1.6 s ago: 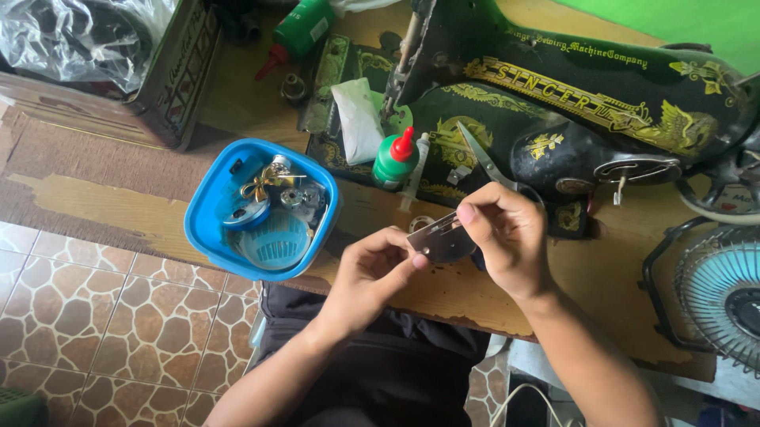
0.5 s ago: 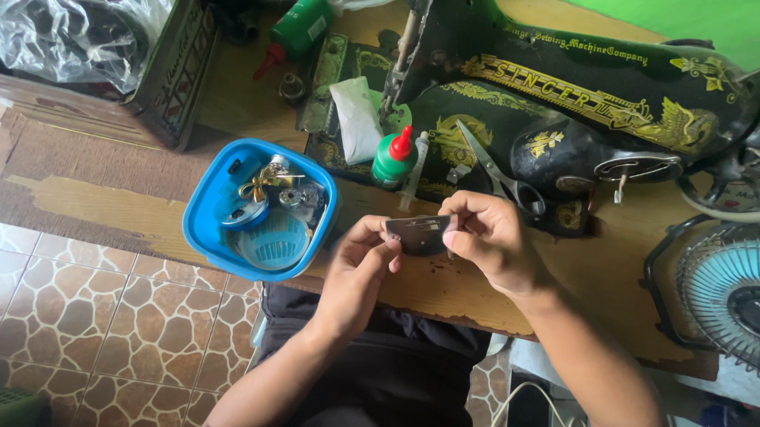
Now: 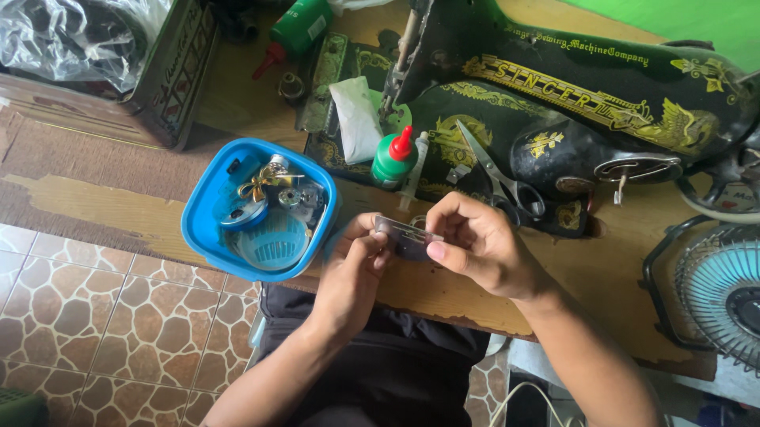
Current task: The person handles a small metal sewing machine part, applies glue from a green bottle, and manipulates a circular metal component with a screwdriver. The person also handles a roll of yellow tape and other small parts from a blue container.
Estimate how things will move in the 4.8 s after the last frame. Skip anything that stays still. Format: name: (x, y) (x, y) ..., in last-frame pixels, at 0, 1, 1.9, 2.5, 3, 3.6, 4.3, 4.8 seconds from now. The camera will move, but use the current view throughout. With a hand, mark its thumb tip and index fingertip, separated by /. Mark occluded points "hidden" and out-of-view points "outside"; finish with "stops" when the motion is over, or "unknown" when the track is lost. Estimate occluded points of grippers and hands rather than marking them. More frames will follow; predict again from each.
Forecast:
half-round metal needle plate: (408, 240) (412, 213) (419, 244) (421, 233) (420, 227) (415, 252) (442, 194) (460, 170)
left hand: (382, 237)/(385, 230) (409, 248)/(410, 238) (395, 240)/(403, 238) (394, 239)/(398, 238) (387, 237)/(388, 240) (381, 232)/(384, 246) (382, 232)/(383, 228) (417, 237)/(406, 217)
right hand: (433, 251)/(433, 238) (438, 237)/(433, 228) (445, 238)/(447, 234) (461, 222)/(457, 222) (453, 237)/(451, 240) (434, 271)/(441, 277) (462, 215)/(461, 226) (482, 192)/(471, 200)

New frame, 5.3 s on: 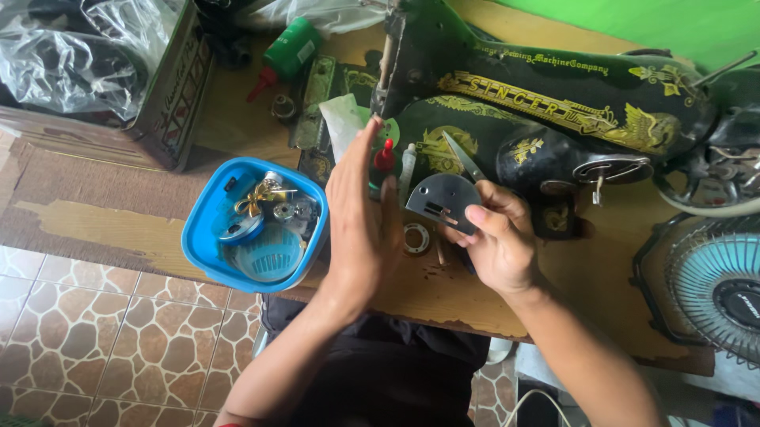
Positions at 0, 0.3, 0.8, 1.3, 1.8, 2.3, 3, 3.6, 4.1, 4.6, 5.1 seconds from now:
half-round metal needle plate: (444, 202) (441, 201) (432, 219) (423, 240) (436, 250) (441, 256) (428, 259) (431, 266) (438, 239) (403, 275) (404, 282)
green bottle with red nozzle: (380, 173) (384, 189) (363, 234) (370, 271) (379, 285) (385, 288) (383, 286) (381, 284) (366, 275) (358, 274) (359, 279)
left hand: (385, 182)/(369, 124) (396, 174)/(396, 155) (374, 213)/(388, 199) (391, 250)/(400, 224) (403, 261)/(409, 240) (409, 270)/(407, 258) (396, 268)/(393, 259) (406, 290)/(390, 269) (385, 263)/(382, 256) (371, 263)/(373, 261) (372, 276)/(373, 270)
right hand: (478, 212)/(479, 218) (475, 212)/(471, 221) (468, 221)/(454, 224) (454, 233)/(449, 241) (454, 235)/(464, 253) (457, 238)/(470, 257) (442, 241)/(457, 263) (444, 252)/(461, 271) (471, 240)/(452, 227) (409, 275)/(403, 272) (411, 281)/(403, 281)

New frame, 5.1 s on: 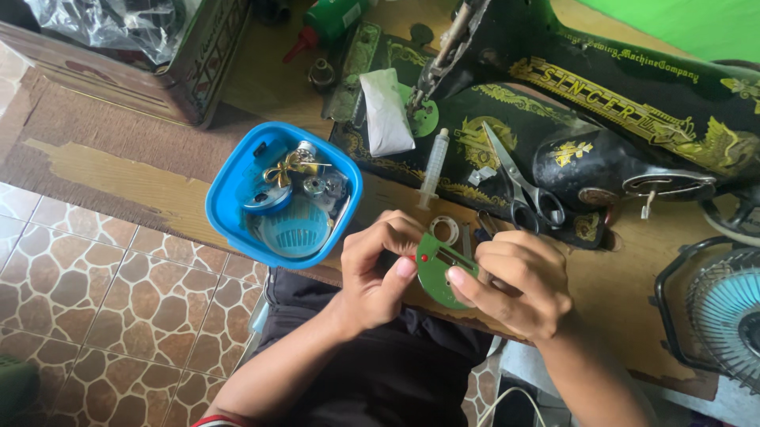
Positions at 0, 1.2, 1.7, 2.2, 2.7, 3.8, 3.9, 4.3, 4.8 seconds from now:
half-round metal needle plate: (446, 272) (446, 280) (443, 272) (476, 240) (461, 247) (471, 267) (479, 256) (478, 239) (474, 242)
green bottle with red nozzle: (391, 261) (393, 256) (398, 254) (402, 257) (401, 263) (402, 258) (404, 260) (404, 265) (411, 272)
left hand: (417, 262)/(413, 255) (414, 262)/(403, 255) (418, 257)/(413, 255) (433, 257)/(426, 250) (435, 272)/(418, 259) (438, 271)/(428, 249) (447, 279)/(430, 250) (430, 286)/(430, 252) (446, 281)/(424, 265)
right hand: (450, 271)/(449, 271) (459, 280)/(449, 276) (446, 277)/(454, 272) (498, 236)/(479, 243) (480, 239)/(467, 256) (479, 288)/(488, 277) (486, 266)/(475, 266) (485, 266)/(482, 242) (471, 246)/(475, 242)

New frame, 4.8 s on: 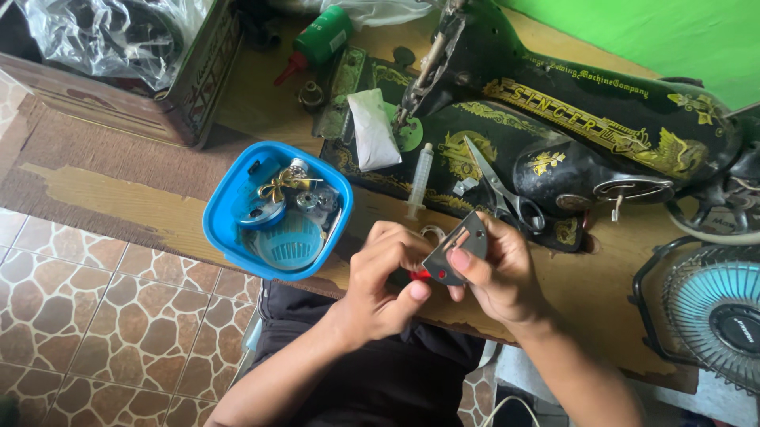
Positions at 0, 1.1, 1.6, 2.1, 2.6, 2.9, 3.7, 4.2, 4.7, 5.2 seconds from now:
half-round metal needle plate: (458, 250) (454, 267) (483, 235) (464, 259) (459, 260) (458, 263) (506, 209) (498, 208) (485, 208) (469, 216)
green bottle with red nozzle: (400, 279) (400, 284) (409, 269) (403, 262) (401, 257) (403, 258) (407, 243) (400, 203) (400, 177) (404, 170)
left hand: (433, 286)/(413, 273) (442, 297)/(411, 284) (445, 269)/(426, 262) (437, 256)/(422, 252) (433, 250)/(420, 246) (434, 253)/(419, 248) (432, 238)/(425, 222) (422, 193)/(421, 175) (414, 171)/(412, 147) (413, 195)/(400, 144)
right hand: (456, 254)/(459, 250) (450, 278)/(465, 275) (492, 241)/(481, 240) (455, 253)/(454, 238) (452, 246)/(451, 234) (453, 247)/(452, 238) (497, 213)/(491, 207) (489, 213)/(484, 206) (476, 217)/(475, 209) (464, 220)/(461, 218)

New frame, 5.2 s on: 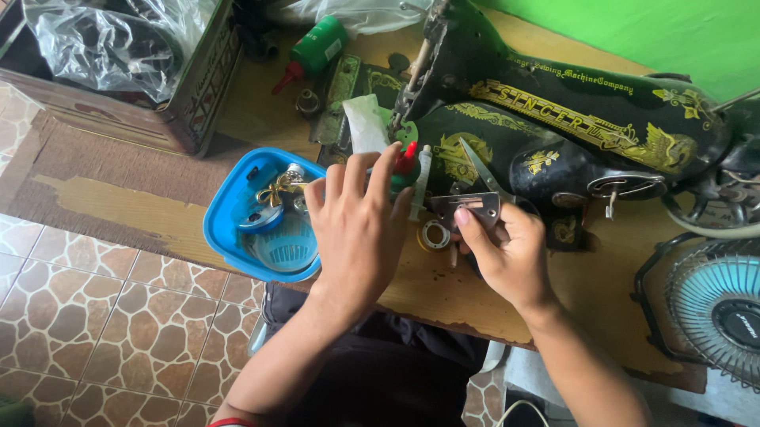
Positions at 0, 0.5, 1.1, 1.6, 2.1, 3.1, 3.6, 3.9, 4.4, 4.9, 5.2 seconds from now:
half-round metal needle plate: (465, 211) (468, 213) (476, 232) (459, 231) (442, 229) (437, 228) (453, 223) (444, 222) (430, 223) (422, 216) (423, 214)
left hand: (408, 192)/(393, 142) (405, 190)/(390, 139) (450, 260)/(448, 248) (438, 253)/(434, 246) (423, 247)/(411, 251) (416, 235)/(412, 224) (431, 252)/(422, 208) (427, 248)/(416, 200) (417, 240)/(420, 231) (425, 250)/(424, 248) (430, 252)/(427, 249)
right hand: (460, 215)/(457, 214) (463, 218)/(459, 218) (474, 231)/(466, 232) (460, 235)/(453, 237) (469, 240)/(453, 224) (456, 234)/(451, 218) (490, 243)/(468, 210) (484, 247)/(458, 214) (457, 253)/(450, 230) (446, 254)/(444, 233) (443, 252)/(442, 231)

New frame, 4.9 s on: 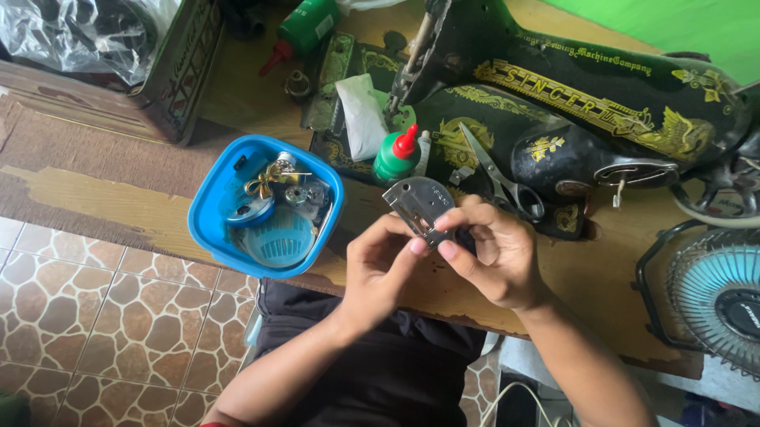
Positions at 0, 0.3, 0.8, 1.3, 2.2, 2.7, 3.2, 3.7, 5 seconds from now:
half-round metal needle plate: (420, 209) (421, 207) (416, 210) (414, 216) (433, 222) (453, 230) (442, 239) (441, 231) (495, 169)
left hand: (422, 245)/(421, 242) (428, 246)/(425, 243) (419, 243)/(424, 249) (421, 246)/(424, 248) (437, 253)/(442, 249) (445, 257)/(441, 257) (402, 226)/(412, 234) (437, 248)/(437, 243) (552, 387)/(552, 358)
right hand: (445, 249)/(443, 228) (442, 247)/(442, 225) (443, 242)/(430, 236) (447, 245)/(438, 242) (472, 220)/(461, 218) (465, 226)/(464, 230) (453, 247)/(449, 251) (458, 230)/(437, 233) (517, 168)/(515, 196)

